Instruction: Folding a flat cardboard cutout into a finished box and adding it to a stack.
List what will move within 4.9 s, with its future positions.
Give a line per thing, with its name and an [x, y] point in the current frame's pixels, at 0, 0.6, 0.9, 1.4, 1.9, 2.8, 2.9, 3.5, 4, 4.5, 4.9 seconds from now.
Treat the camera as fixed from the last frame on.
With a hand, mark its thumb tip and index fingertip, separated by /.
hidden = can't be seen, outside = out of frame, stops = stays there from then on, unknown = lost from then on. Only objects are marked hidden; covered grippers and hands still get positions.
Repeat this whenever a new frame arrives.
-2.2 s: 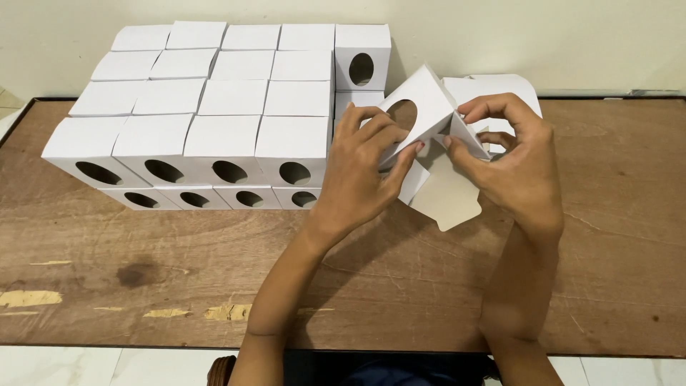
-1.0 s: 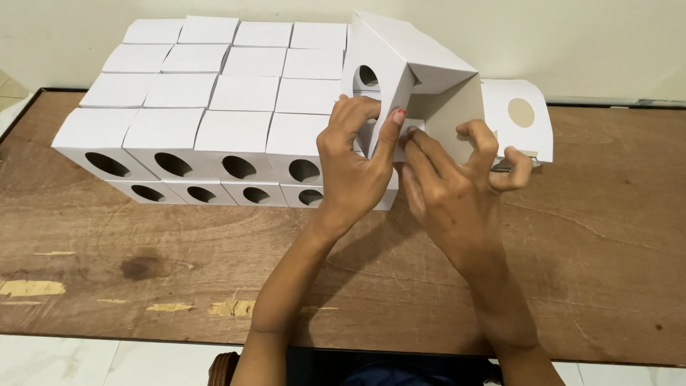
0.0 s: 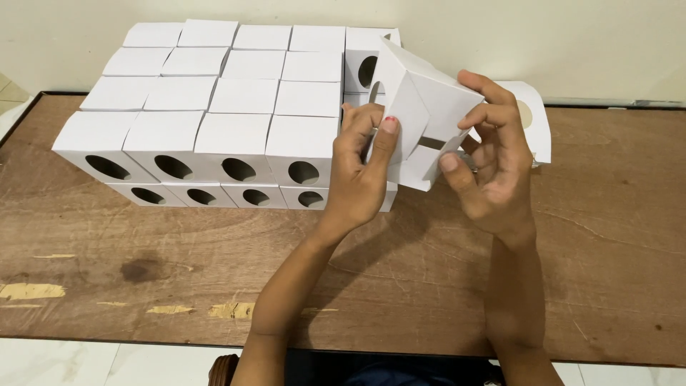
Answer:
white cardboard box with oval window: [421, 116] [428, 115] [424, 118] [430, 121] [450, 107] [440, 106] [435, 96] [431, 90] [428, 86] [420, 82] [406, 71]
left hand: [392, 121]/[391, 147] [401, 122]/[393, 153] [398, 120]/[402, 138] [410, 123]/[401, 152] [431, 135]/[433, 137] [433, 126]/[433, 126] [429, 120]/[427, 126] [436, 130]/[429, 136] [432, 130]/[409, 106] [426, 133]/[421, 132] [416, 126]/[410, 130]
right hand: [448, 153]/[465, 125] [447, 132]/[467, 119] [429, 140]/[442, 123] [426, 147]/[456, 109] [470, 152]/[487, 63] [442, 148]/[470, 77] [442, 143]/[474, 67] [472, 114]/[471, 140] [471, 119]/[477, 137] [455, 123]/[464, 141] [442, 136]/[457, 141]

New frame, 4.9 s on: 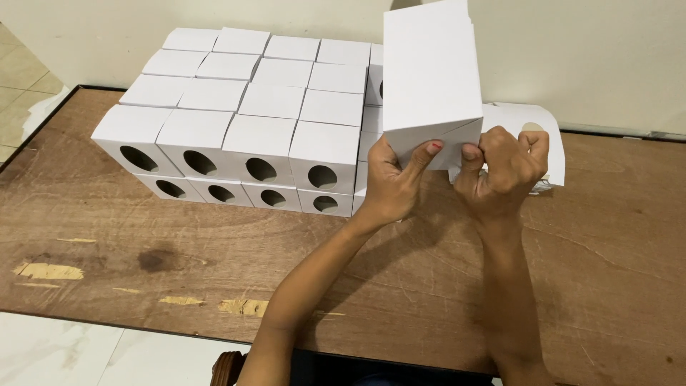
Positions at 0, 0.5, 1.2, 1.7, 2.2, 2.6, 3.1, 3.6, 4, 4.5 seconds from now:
white cardboard box with oval window: [432, 90] [416, 84] [410, 81] [500, 119] [439, 136] [437, 153] [435, 170] [432, 166] [424, 161] [415, 156]
left hand: [439, 141]/[432, 144] [423, 143]/[422, 140] [421, 150]/[417, 137] [442, 227]/[408, 114] [415, 176]/[361, 57] [436, 206]/[419, 89] [431, 213]/[415, 97] [427, 195]/[399, 85] [436, 200]/[399, 86] [426, 191]/[387, 79]
right hand: [462, 152]/[475, 159] [451, 158]/[470, 157] [467, 161]/[473, 156] [536, 176]/[516, 107] [471, 206]/[491, 114] [468, 184]/[472, 146] [457, 177]/[459, 173] [433, 194]/[433, 174] [433, 185]/[438, 189] [432, 175]/[437, 175]

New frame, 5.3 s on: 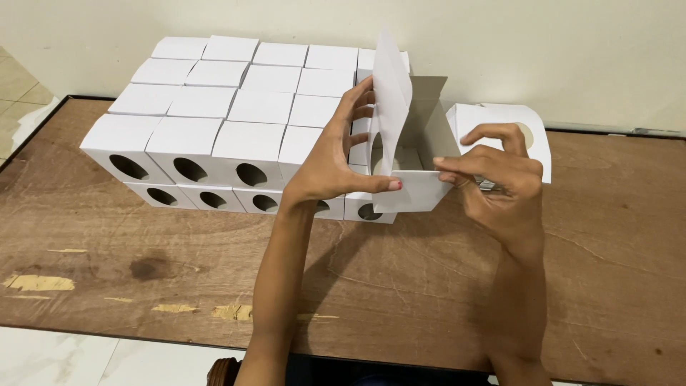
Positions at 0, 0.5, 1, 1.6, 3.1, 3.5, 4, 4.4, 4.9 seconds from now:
white cardboard box with oval window: [412, 155] [411, 161] [399, 183] [399, 192] [402, 182] [397, 181] [386, 181] [370, 178] [367, 184]
left hand: [399, 183]/[375, 77] [390, 180]/[385, 85] [382, 187]/[422, 112] [387, 193]/[418, 134] [393, 180]/[424, 133] [384, 183]/[417, 128] [367, 178]/[408, 130] [348, 158]/[387, 141] [342, 155]/[385, 146]
right hand: [445, 162]/[440, 163] [446, 169]/[448, 150] [445, 147]/[454, 141] [441, 161]/[430, 143] [443, 147]/[453, 128] [449, 156]/[453, 140] [442, 170]/[445, 179] [434, 187]/[458, 207] [428, 219]/[449, 227]

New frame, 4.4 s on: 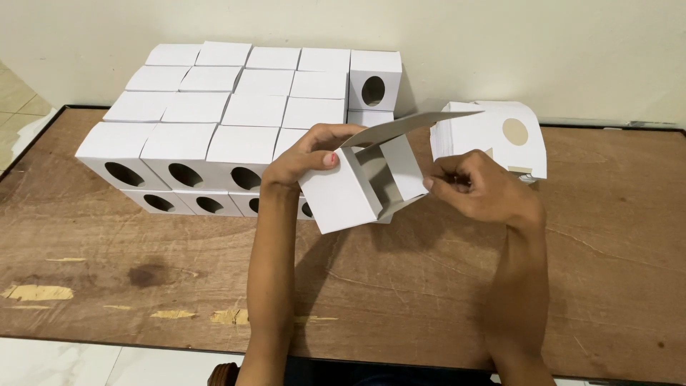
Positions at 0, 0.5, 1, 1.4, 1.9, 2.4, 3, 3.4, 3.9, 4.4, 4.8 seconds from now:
white cardboard box with oval window: [362, 179] [359, 184] [359, 183] [369, 193] [380, 195] [391, 196] [421, 167] [411, 167] [418, 156] [444, 112] [431, 110]
left hand: [338, 160]/[378, 142] [333, 157]/[376, 146] [334, 160]/[378, 148] [348, 165]/[392, 152] [367, 175]/[408, 153] [374, 173]/[414, 155] [378, 143]/[402, 97] [384, 164]/[393, 93] [387, 160]/[389, 108] [383, 139]/[370, 77] [400, 139]/[364, 75]
right hand: [426, 186]/[452, 205] [421, 218]/[443, 225] [417, 205]/[448, 222] [421, 190]/[436, 200] [424, 177]/[446, 188] [440, 165]/[453, 181] [471, 133]/[470, 105] [468, 140]/[454, 119] [425, 196]/[446, 137] [438, 137]/[472, 122] [421, 142]/[452, 142]

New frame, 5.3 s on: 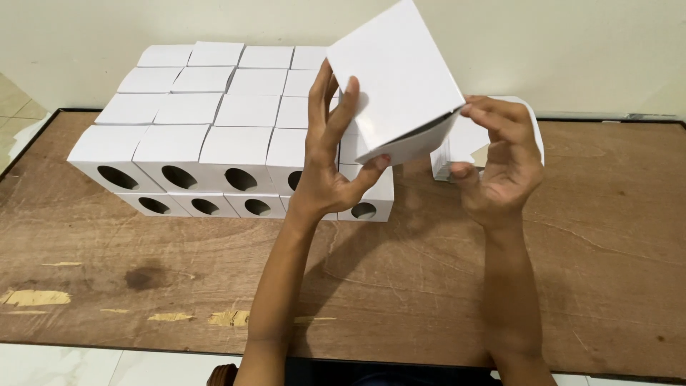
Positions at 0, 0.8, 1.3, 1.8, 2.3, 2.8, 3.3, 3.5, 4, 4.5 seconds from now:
white cardboard box with oval window: [397, 91] [424, 107] [422, 109] [422, 110] [414, 107] [411, 106] [407, 105] [405, 104] [398, 103] [399, 109]
left hand: [387, 155]/[353, 84] [416, 174]/[392, 109] [412, 166]/[382, 96] [412, 160]/[373, 85] [405, 154]/[363, 80] [405, 145]/[362, 76] [399, 140]/[356, 76] [393, 136]/[348, 74] [375, 117]/[336, 66] [374, 114]/[351, 76]
right hand: [455, 169]/[471, 117] [484, 146]/[490, 139] [483, 142]/[484, 137] [481, 137]/[484, 125] [478, 132]/[476, 122] [475, 127]/[470, 119] [475, 122]/[468, 122] [476, 123]/[472, 110] [474, 119]/[465, 118] [471, 112]/[464, 112]

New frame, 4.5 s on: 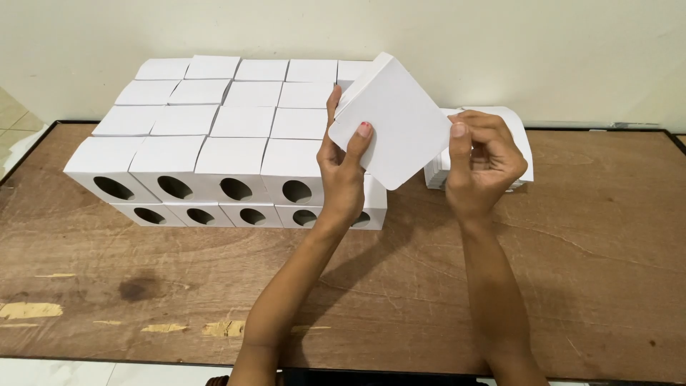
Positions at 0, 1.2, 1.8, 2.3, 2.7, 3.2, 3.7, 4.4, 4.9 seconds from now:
white cardboard box with oval window: [389, 121] [426, 153] [415, 159] [405, 157] [402, 166] [400, 170] [393, 198] [384, 204] [379, 205]
left hand: [365, 126]/[343, 89] [398, 179]/[406, 141] [407, 188]/[414, 150] [391, 190]/[409, 146] [401, 178]/[411, 160] [403, 180]/[410, 143] [404, 167]/[408, 168] [391, 158]/[394, 159] [374, 150]/[379, 151]
right hand: [457, 124]/[451, 124] [451, 217]/[456, 113] [478, 216]/[450, 127] [404, 193]/[418, 177] [401, 179]/[415, 167] [415, 166]/[429, 153] [401, 176]/[406, 166] [411, 162]/[417, 160] [417, 160]/[425, 160]

